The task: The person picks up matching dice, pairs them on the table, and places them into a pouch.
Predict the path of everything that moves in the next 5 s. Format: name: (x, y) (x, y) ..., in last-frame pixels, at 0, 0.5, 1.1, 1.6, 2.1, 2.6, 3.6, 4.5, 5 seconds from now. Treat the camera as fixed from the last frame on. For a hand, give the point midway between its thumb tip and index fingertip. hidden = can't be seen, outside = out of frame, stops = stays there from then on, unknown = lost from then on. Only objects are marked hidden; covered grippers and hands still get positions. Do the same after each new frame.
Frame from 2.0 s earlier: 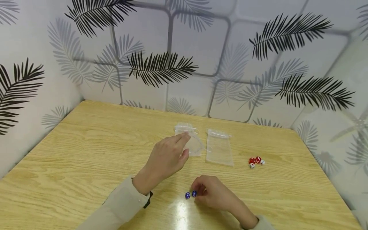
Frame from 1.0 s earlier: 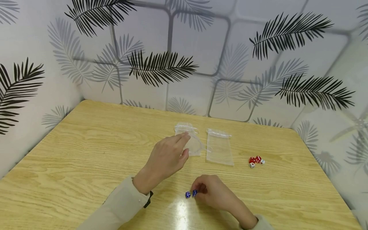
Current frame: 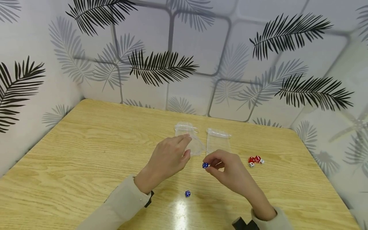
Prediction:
blue die: (205, 165) (205, 154) (202, 153) (197, 163) (190, 156) hidden hidden hidden hidden
blue die: (187, 193) (187, 193) (187, 193) (187, 193) (187, 193) (187, 193) (187, 193) (190, 190) (201, 176)
sheer white drawstring pouch: (194, 145) (195, 148) (196, 154) stops
left hand: (190, 143) (192, 145) (195, 149) (194, 149) (194, 149) stops
right hand: (204, 163) (204, 152) (201, 151) (201, 152) (202, 153) (205, 161) (192, 181) (190, 186) (200, 171)

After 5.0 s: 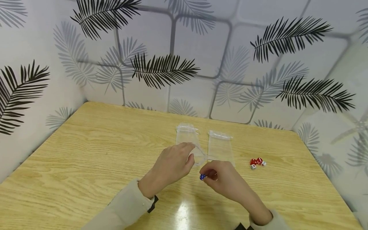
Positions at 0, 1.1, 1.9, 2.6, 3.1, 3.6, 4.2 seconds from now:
blue die: hidden hidden hidden (192, 187) (190, 181) (192, 167) (183, 162)
blue die: (202, 177) (201, 160) (205, 170) (204, 185) (201, 186) (201, 174) (192, 169)
sheer white drawstring pouch: (198, 157) (198, 157) (200, 162) (199, 171) (197, 170) (197, 163) (189, 159)
left hand: (194, 149) (196, 150) (198, 152) (188, 146) (179, 148) (171, 143) (162, 140)
right hand: (202, 172) (200, 156) (206, 156) (213, 151) (222, 149) (229, 148) (222, 143)

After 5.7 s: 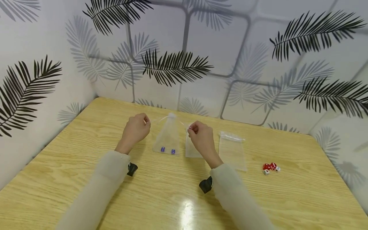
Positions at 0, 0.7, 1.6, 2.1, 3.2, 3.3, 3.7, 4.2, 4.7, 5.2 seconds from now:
sheer white drawstring pouch: (191, 147) (191, 147) (191, 147) (191, 147) (208, 146) (208, 145) (210, 149) (210, 151) stops
white die: (266, 172) (266, 172) (266, 172) (266, 172) (266, 172) (266, 172) (266, 172) (264, 174) (259, 176) (233, 187)
left hand: (153, 123) (158, 136) (193, 140) (199, 150) (194, 147) (194, 148) (193, 152) stops
right hand: (189, 129) (180, 140) (209, 152) (230, 161) (260, 167) (260, 167) (261, 168) (260, 170) (254, 172) (231, 183)

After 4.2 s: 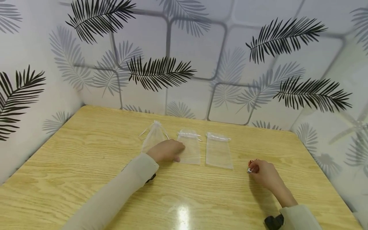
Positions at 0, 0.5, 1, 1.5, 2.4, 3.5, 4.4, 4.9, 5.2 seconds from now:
white die: (250, 171) (244, 172) (219, 184) (199, 201) stops
white die: (262, 164) (262, 164) (262, 164) (262, 164) (262, 164) (260, 167) (218, 178) (203, 187) (203, 189)
right hand: (245, 167) (239, 169) (217, 181) (200, 195) (230, 176) (255, 165) (217, 173) (205, 182) (203, 186)

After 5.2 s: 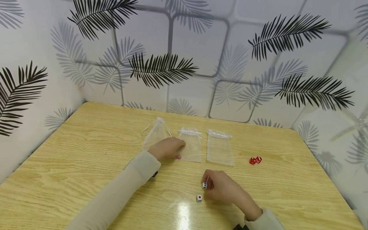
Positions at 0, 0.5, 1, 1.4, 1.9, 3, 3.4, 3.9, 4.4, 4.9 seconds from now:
sheer white drawstring pouch: (190, 145) (191, 146) (190, 147) (188, 152) (188, 147) (208, 160) (208, 160) (210, 158) (209, 154) (205, 148)
left hand: (183, 151) (183, 151) (185, 150) (180, 144) (181, 146) (198, 158) (199, 159) (200, 157) (197, 137) (196, 137)
right hand: (204, 183) (201, 185) (208, 182) (212, 173) (210, 159) (214, 141) (216, 142) (217, 138) (217, 136) (214, 137)

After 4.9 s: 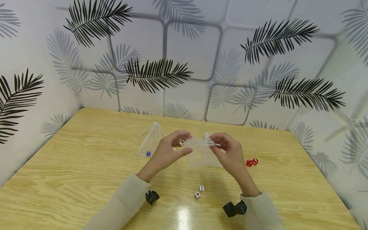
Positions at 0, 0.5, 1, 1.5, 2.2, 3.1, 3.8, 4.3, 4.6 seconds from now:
left hand: (192, 140) (191, 142) (192, 145) (196, 143) (191, 143) (189, 146) stops
right hand: (209, 140) (205, 142) (206, 143) (203, 143) (198, 146) (198, 146) (207, 153) (203, 174) (202, 178)

